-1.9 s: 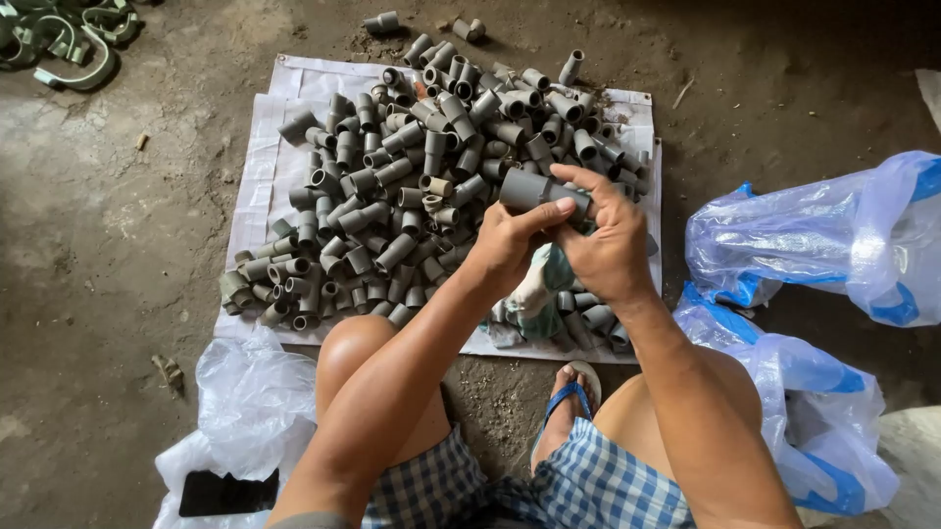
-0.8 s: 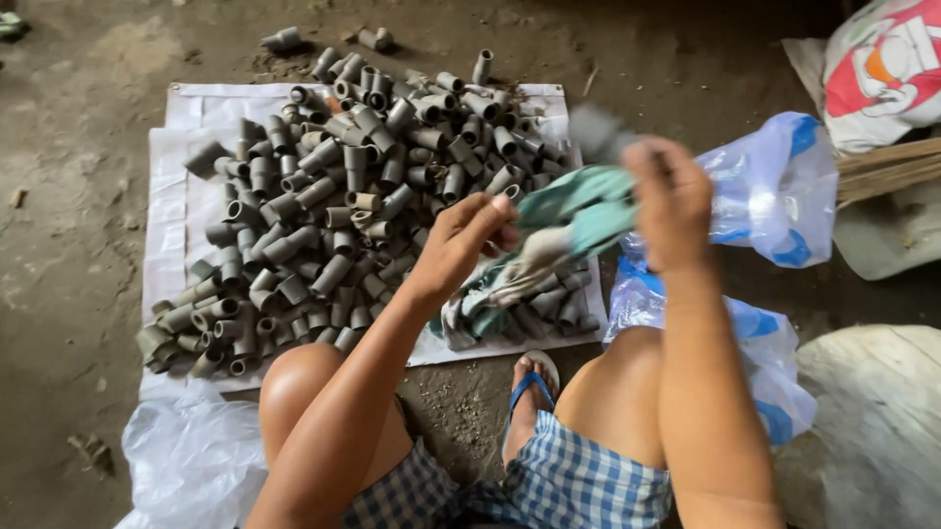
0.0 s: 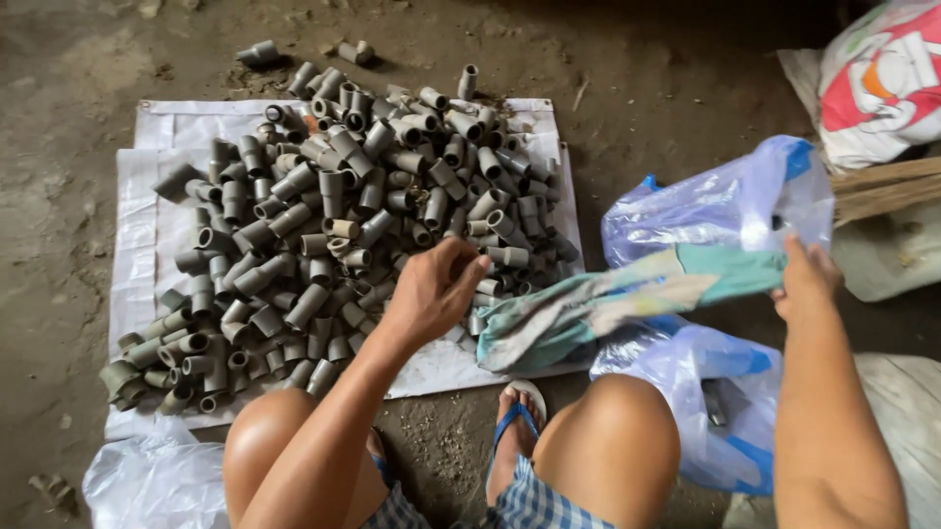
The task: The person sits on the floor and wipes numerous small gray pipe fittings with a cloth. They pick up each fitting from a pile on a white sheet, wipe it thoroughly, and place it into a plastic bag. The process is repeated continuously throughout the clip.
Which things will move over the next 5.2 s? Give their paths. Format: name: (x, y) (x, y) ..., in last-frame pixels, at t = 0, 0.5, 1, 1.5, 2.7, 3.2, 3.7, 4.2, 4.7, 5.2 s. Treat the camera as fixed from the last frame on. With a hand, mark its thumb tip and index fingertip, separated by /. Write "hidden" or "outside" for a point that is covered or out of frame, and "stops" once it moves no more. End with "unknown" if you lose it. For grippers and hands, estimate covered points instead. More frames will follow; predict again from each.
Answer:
teal and white cloth: (625, 298) (613, 308) (565, 312) (569, 330) (639, 326) (650, 329) (653, 336) (592, 331) (590, 340) (556, 336)
gray pipe fitting: (507, 256) (507, 256) (507, 256) (507, 256) (507, 256) (507, 256) (507, 256) (503, 235) (497, 209) (403, 236)
translucent plastic bag with blue patches: (723, 213) (707, 204) (668, 197) (651, 230) (709, 212) (700, 216) (691, 228) stops
left hand: (487, 261)/(478, 266) (469, 267)/(450, 268) (459, 270)/(440, 267) (446, 262)/(425, 269) (647, 146)/(641, 158) (627, 168)/(593, 155) (469, 274)/(458, 262) (511, 269)/(518, 255) (469, 214)/(474, 223) (369, 224)/(387, 228)
right hand: (789, 232)/(797, 257) (750, 241)/(758, 245) (658, 261)/(662, 254) (637, 300)/(655, 285) (782, 273)/(775, 299) (778, 291)/(789, 329) (701, 338)/(728, 278) (628, 333)/(627, 305) (624, 300)/(621, 259) (586, 273)/(582, 239)

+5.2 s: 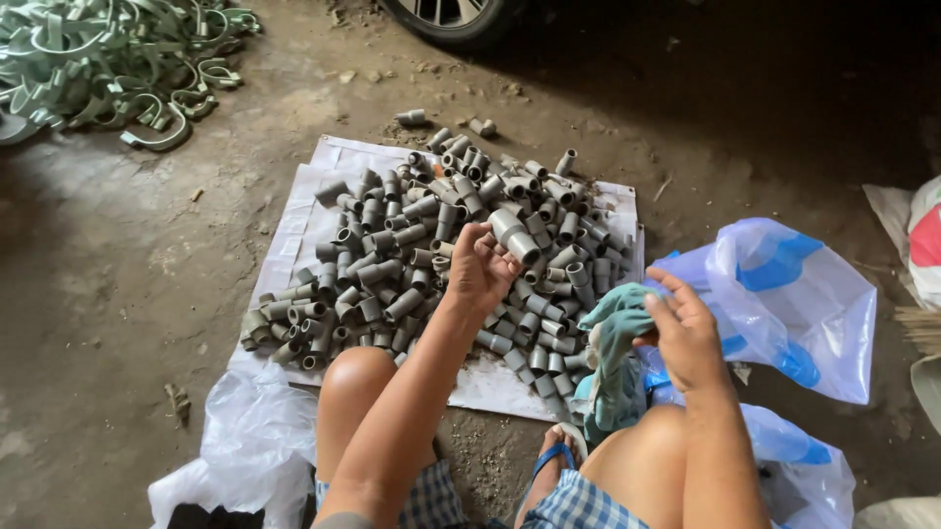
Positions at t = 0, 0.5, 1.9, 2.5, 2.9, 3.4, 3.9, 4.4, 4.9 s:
teal and white cloth: (617, 350) (573, 279) (525, 282) (529, 305) (514, 299) (523, 292) (607, 290) (571, 299) (546, 321)
gray pipe fitting: (515, 237) (514, 242) hidden hidden hidden hidden (515, 253) (519, 259) (554, 296)
left hand: (489, 227)/(500, 234) (498, 231)/(509, 243) (508, 206)/(513, 227) (520, 255)/(518, 260) (509, 246)/(516, 259) (511, 245)/(520, 258) (495, 248)/(512, 260) (504, 249)/(520, 270) (545, 268)/(560, 276)
right hand: (652, 298)/(652, 273) (651, 258)/(664, 212) (532, 259)/(565, 216) (537, 244)/(529, 266) (513, 276)/(531, 276) (552, 259)/(549, 269) (679, 239)/(672, 232) (615, 278)/(616, 234) (570, 280)/(585, 281)

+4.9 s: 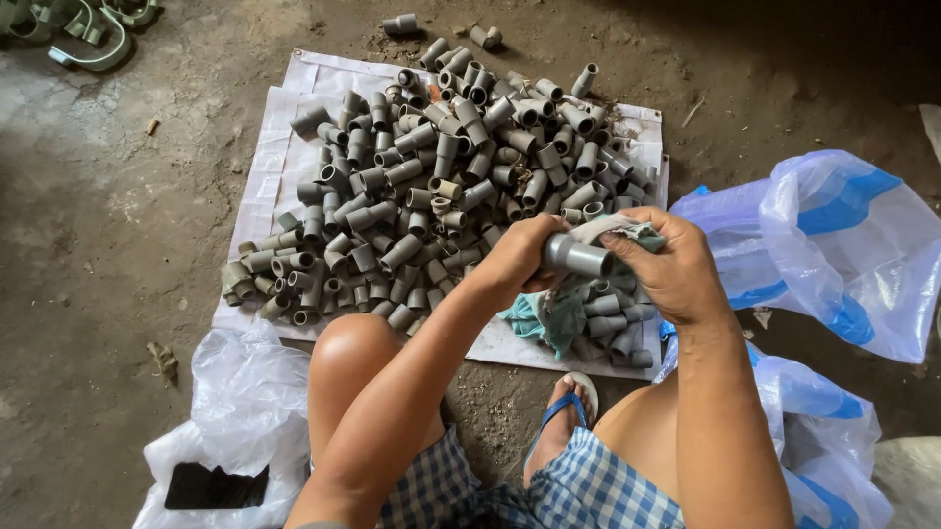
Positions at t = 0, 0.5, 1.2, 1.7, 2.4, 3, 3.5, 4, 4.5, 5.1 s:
teal and white cloth: (566, 287) (608, 263) (572, 277) (584, 257) (576, 254) (584, 245) (592, 234) (594, 243) (583, 269) (617, 240)
gray pipe fitting: (576, 257) (542, 207) (565, 211) (516, 201) (547, 225) hidden hidden hidden (567, 244) (552, 215)
left hand: (566, 222)/(582, 230) (517, 192)/(545, 196) (581, 202)/(566, 182) (497, 157)/(529, 176) (538, 200)/(554, 217) (547, 214)/(559, 227) (563, 243)/(571, 225) (587, 244)/(564, 256) (556, 230)/(556, 246) (511, 186)/(510, 217)
right hand: (597, 239)/(616, 239) (656, 231)/(642, 195) (582, 209)/(582, 246) (656, 214)/(618, 226) (593, 200)/(576, 225) (608, 188)/(592, 213) (587, 199)/(594, 210) (583, 203)/(585, 233) (562, 263)/(571, 223) (690, 190)/(709, 173)

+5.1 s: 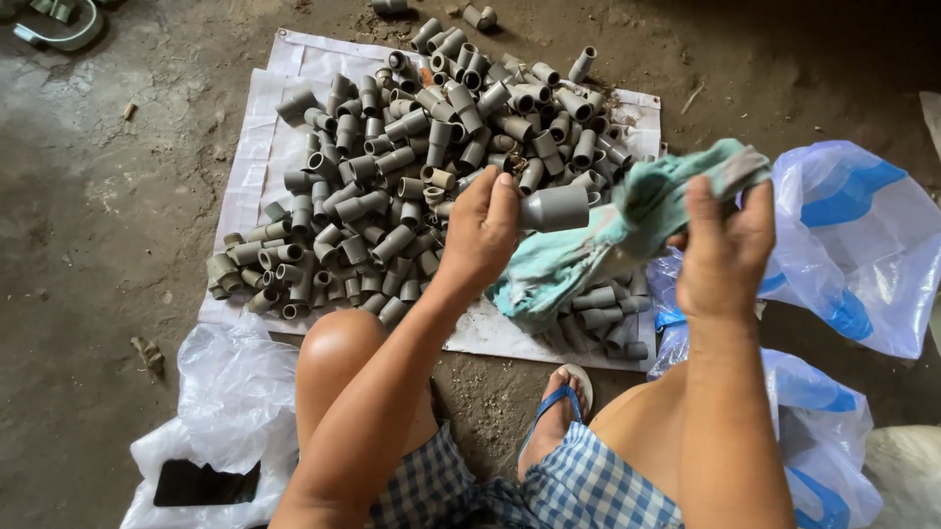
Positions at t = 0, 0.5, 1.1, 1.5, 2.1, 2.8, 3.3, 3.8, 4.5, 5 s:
teal and white cloth: (617, 235) (607, 232) (605, 249) (567, 254) (553, 297) (560, 297) (573, 294) (575, 286) (562, 293) (561, 292)
gray pipe fitting: (550, 209) (580, 277) (561, 254) (553, 233) (553, 232) (582, 238) (583, 234) (585, 230) (582, 234) (570, 227)
left hand: (508, 178)/(506, 211) (564, 233)/(584, 216) (533, 213)/(554, 198) (521, 210)/(550, 211) (512, 195)/(541, 197) (551, 200)/(569, 192) (580, 234)/(570, 185) (578, 234)/(569, 215) (574, 241)/(578, 210) (562, 227)/(556, 207)
right hand: (695, 183)/(714, 164) (627, 222)/(640, 184) (637, 208)/(642, 203) (618, 233)/(629, 196) (596, 263)/(630, 164) (578, 262)/(616, 178) (600, 249)/(615, 173) (601, 236)/(633, 169) (603, 254)/(618, 178) (585, 251)/(617, 159)

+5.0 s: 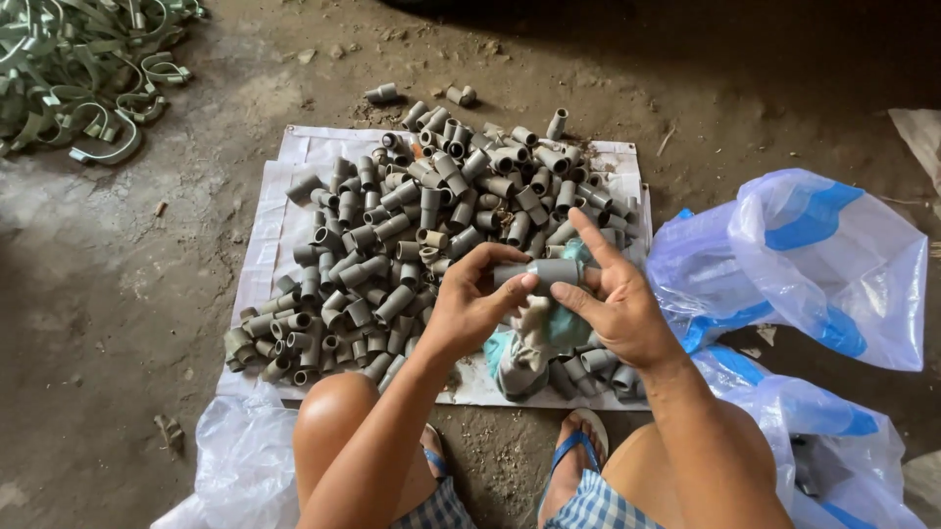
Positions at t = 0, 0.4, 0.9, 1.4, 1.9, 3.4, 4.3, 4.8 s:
teal and white cloth: (535, 335) (542, 334) (554, 326) (533, 347) (540, 345) (563, 320) (563, 340) (670, 325)
gray pipe fitting: (538, 275) (549, 277) (543, 270) (541, 282) (548, 285) (559, 255) (526, 281) (821, 249)
left hand: (531, 276)/(526, 258) (549, 290)/(542, 254) (545, 279)/(531, 255) (534, 278)/(525, 302) (515, 262)/(515, 282) (577, 262)/(556, 236) (523, 237)/(539, 264) (576, 257)/(592, 278)
right hand: (550, 295)/(570, 211) (557, 292)/(577, 210) (554, 280)/(592, 218) (553, 267)/(527, 269) (583, 254)/(579, 256) (587, 233)/(614, 196) (588, 288)/(570, 284) (864, 260)/(817, 248)

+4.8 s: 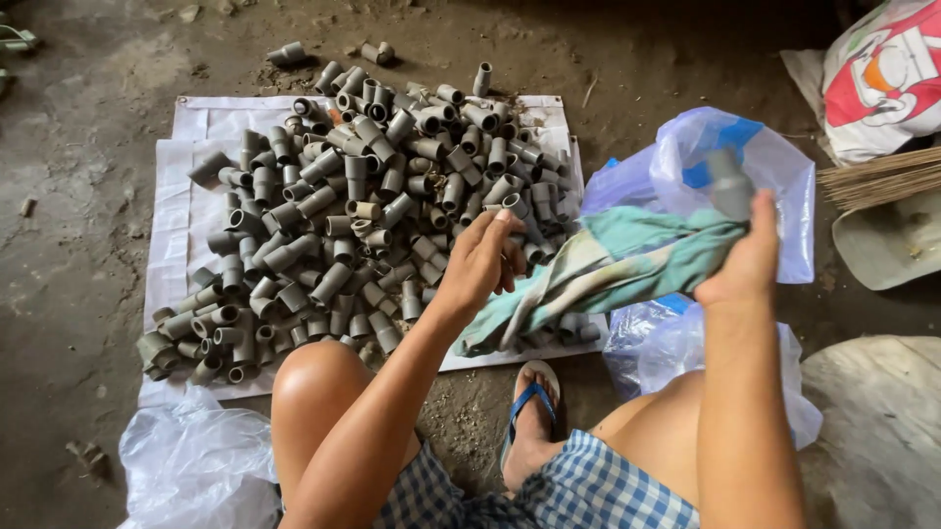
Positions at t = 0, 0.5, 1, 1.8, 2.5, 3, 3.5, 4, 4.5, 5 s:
teal and white cloth: (603, 272) (623, 281) (604, 288) (686, 444) (651, 235) (607, 259) (617, 216) (493, 206) (479, 258) (516, 250)
gray pipe fitting: (729, 184) (769, 202) (739, 248) (758, 417) hidden hidden hidden hidden hidden hidden
gray pipe fitting: hidden hidden hidden hidden hidden hidden (490, 231) (461, 224) (459, 247) (469, 243)
left hand: (506, 214)/(525, 234) (481, 209)/(505, 227) (494, 213)/(509, 229) (493, 226)/(501, 241) (471, 225)/(473, 238) (473, 272)/(477, 253) (495, 239)/(486, 227) (449, 189)/(466, 209) (446, 226)/(464, 244) (442, 222)/(464, 244)
right hand: (765, 190)/(726, 184) (791, 219)/(743, 214) (772, 256)/(717, 237) (784, 429)/(749, 425) (728, 169)/(736, 135) (652, 197)/(661, 172) (643, 209)/(630, 147) (471, 219)/(463, 198) (459, 221)/(449, 214) (543, 162)/(505, 165)

